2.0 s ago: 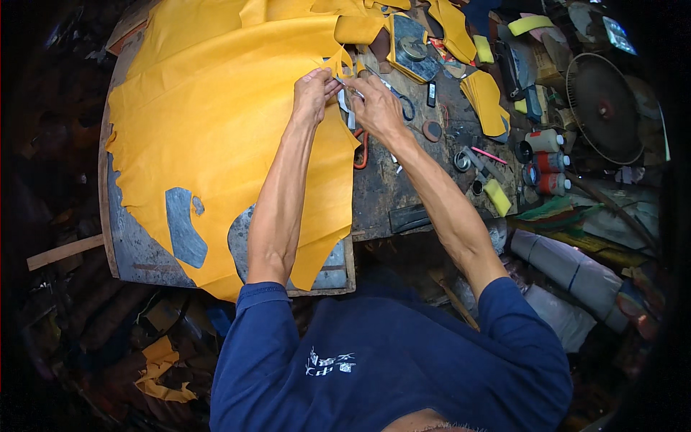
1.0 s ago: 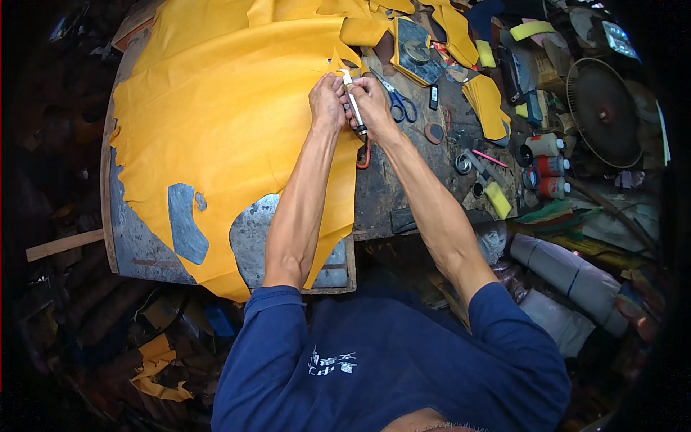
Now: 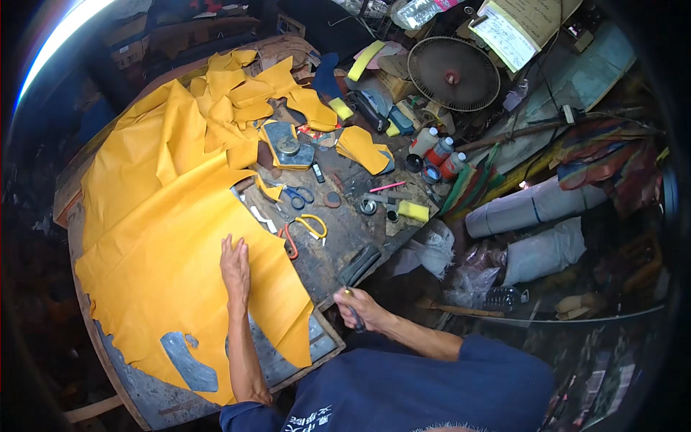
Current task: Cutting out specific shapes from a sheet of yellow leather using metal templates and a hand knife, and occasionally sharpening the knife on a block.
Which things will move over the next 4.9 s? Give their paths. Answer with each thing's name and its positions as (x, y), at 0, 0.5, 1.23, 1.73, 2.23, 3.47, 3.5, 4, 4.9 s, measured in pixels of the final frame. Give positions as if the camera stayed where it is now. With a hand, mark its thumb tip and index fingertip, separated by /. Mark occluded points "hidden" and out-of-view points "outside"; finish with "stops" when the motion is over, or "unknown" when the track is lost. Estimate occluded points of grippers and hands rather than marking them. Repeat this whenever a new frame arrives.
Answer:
hand knife with dark handle: (353, 307) (345, 341) (330, 334) (306, 354) (265, 379) (176, 325) (176, 324) (178, 326) (189, 322)
large yellow leather sheet: (176, 251) (192, 279) (203, 287) (193, 286) stops
left hand: (245, 248)/(242, 239) (272, 287)/(251, 273) (318, 347)/(308, 332) (193, 356)/(187, 344) (197, 355)/(191, 339) stops
right hand: (336, 294)/(343, 302) (329, 329)/(338, 336) (311, 322)/(320, 330) (294, 348)/(288, 334) (256, 380)/(258, 359) (176, 326)/(173, 322) (176, 326)/(173, 322) (178, 326)/(174, 322) (189, 323)/(184, 319)

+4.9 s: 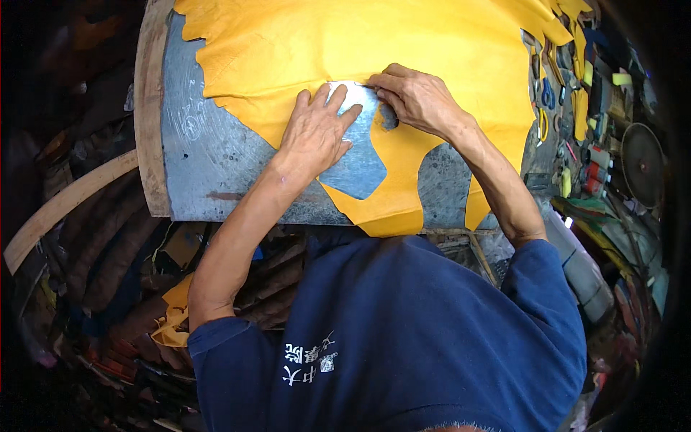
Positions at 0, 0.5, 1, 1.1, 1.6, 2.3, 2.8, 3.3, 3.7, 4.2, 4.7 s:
hand knife with dark handle: (380, 91) (397, 109) (401, 113) (404, 115) (383, 127) (381, 125) (382, 124) (380, 123) (376, 144) (375, 154) (388, 164)
right hand: (382, 93)/(373, 81) (399, 112)/(394, 102) (401, 116)/(399, 104) (400, 119)/(399, 105) (380, 124)/(391, 113) (379, 123)/(387, 111) (377, 120)/(388, 110) (379, 119)/(386, 109) (371, 142)/(379, 131) (373, 156)/(375, 144) (388, 167)/(386, 154)

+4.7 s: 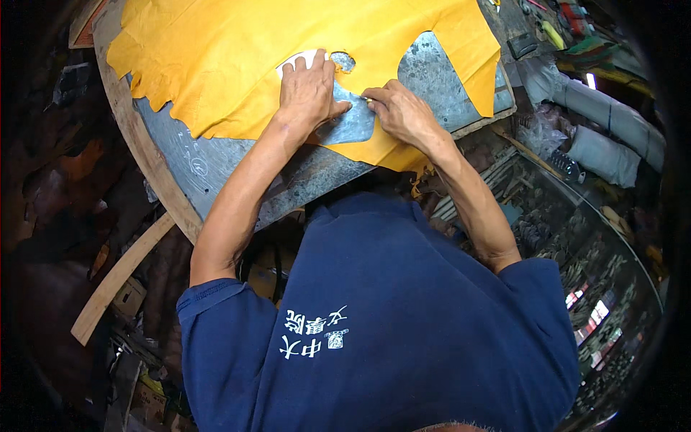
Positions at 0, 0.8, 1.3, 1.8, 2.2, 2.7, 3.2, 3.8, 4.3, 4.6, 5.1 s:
hand knife with dark handle: (373, 102) (390, 114) (384, 127) (376, 146) (374, 159) (393, 149) (345, 140) (342, 137) (344, 138) (337, 138) (356, 136)
left hand: (341, 105)/(323, 65) (348, 105)/(322, 62) (359, 110)/(343, 55) (363, 106)/(350, 50) (365, 105)/(348, 54) (352, 106)/(342, 81) (322, 116)/(319, 93) (317, 121)/(319, 83) (314, 126)/(318, 99) stops
right hand: (374, 104)/(367, 96) (394, 116)/(389, 109) (386, 127)/(383, 116) (376, 146)/(377, 140) (372, 158)/(374, 152) (386, 150)/(384, 138) (349, 146)/(340, 140) (350, 139)/(341, 133) (353, 140)/(342, 134) (344, 141)/(333, 135) (365, 138)/(354, 133)

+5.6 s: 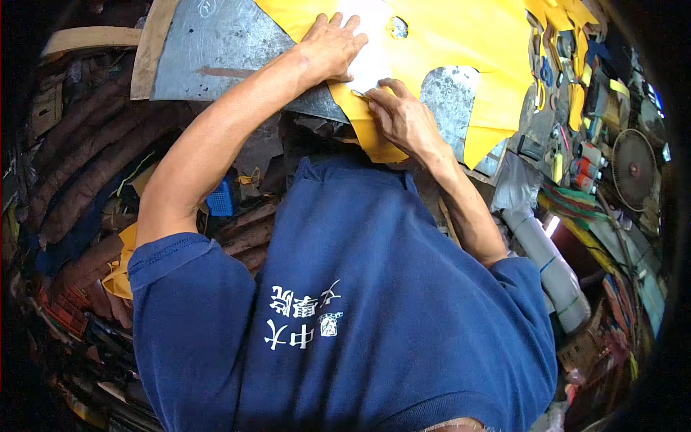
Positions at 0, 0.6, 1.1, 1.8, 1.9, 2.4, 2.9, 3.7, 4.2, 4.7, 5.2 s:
hand knife with dark handle: (368, 99) (379, 103) (380, 97) (385, 96) (388, 98) (403, 78) (395, 98) (526, 38) (512, 96) (520, 114) (515, 101)
large yellow leather sheet: (437, 22) (437, 22) (437, 22) (437, 22) (437, 22) (437, 22) (437, 22) outside outside outside (411, 4)
curved metal template: (369, 45) (369, 45) (369, 45) (369, 45) (369, 45) (356, 16) outside outside (481, 0) stops
small shaped yellow leather piece: hidden hidden hidden hidden hidden (345, 13) (306, 33) (415, 19) (475, 25) stops
left hand: (345, 76)/(358, 41) (351, 85)/(357, 42) (355, 86)/(359, 42) (355, 102)/(359, 52) (356, 104)/(358, 51) (329, 38)/(340, 17) (277, 32)/(297, 27) outside outside (246, 12)/outside (227, 26)/outside
right hand: (374, 103)/(369, 93) (387, 107)/(379, 98) (393, 99)/(382, 92) (403, 109)/(387, 90) (405, 114)/(389, 90) (400, 83)/(400, 70) (385, 85)/(392, 56) (517, 9)/(517, 8) (504, 91)/(515, 95) (515, 113)/(517, 112) (503, 90)/(511, 96)

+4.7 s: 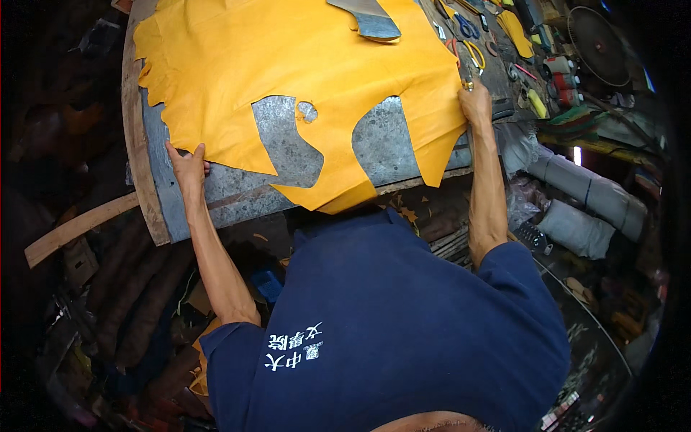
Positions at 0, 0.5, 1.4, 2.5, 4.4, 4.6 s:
hand knife with dark handle: (469, 84) (452, 80) (447, 151) (476, 84) (406, 116) (381, 122)
large yellow leather sheet: (300, 56) (300, 81) (297, 91) stops
curved metal template: (367, 15) (367, 15) (417, 105) (440, 59) (349, 78) (334, 111)
small shaped yellow leather piece: (378, 41) (378, 41) (371, 73) (290, 52) (263, 81) (263, 81)
left hand: (202, 145)/(165, 143) (195, 165)/(161, 155) (365, 55)/(361, 74) (286, 67)/(278, 68) (325, 163)/(315, 141) (315, 150)/(298, 121)
right hand: (462, 87)/(465, 84) (434, 80)/(446, 77) (442, 128)/(435, 112) (455, 78)/(457, 71) (380, 108)/(378, 100) (369, 130)/(367, 117)

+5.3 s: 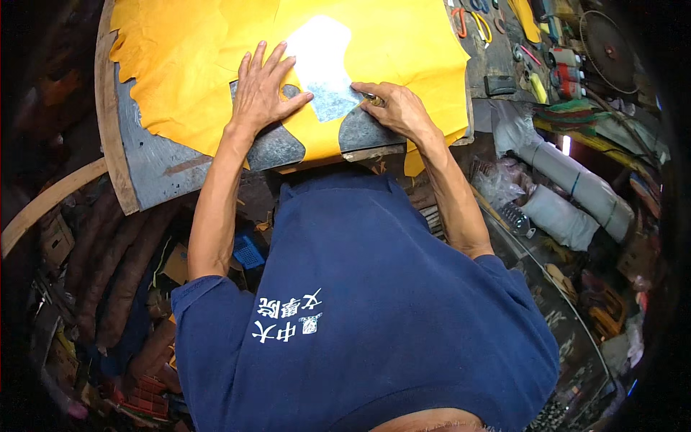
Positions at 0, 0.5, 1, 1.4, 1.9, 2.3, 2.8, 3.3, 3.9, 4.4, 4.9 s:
hand knife with dark handle: (375, 100) (372, 102) (402, 81) (325, 66) (306, 56) (306, 56) (317, 75) (336, 123) (346, 144) (347, 136) (355, 118)
left hand: (306, 95)/(290, 60) (312, 101)/(291, 52) (308, 96)/(297, 59) (344, 49)/(330, 47) (379, 35)/(359, 38) (396, 30)/(377, 32) (370, 51)/(357, 48) (304, 112)/(324, 82) (300, 110)/(322, 84) (320, 112)/(322, 85) (322, 113)/(321, 76)
right hand: (364, 104)/(357, 86) (361, 109)/(357, 89) (381, 85)/(385, 75) (321, 79)/(315, 62) (300, 58)/(302, 44) (301, 58)/(301, 45) (314, 82)/(315, 67) (331, 127)/(329, 111) (343, 147)/(341, 130) (350, 139)/(345, 126) (363, 120)/(350, 113)

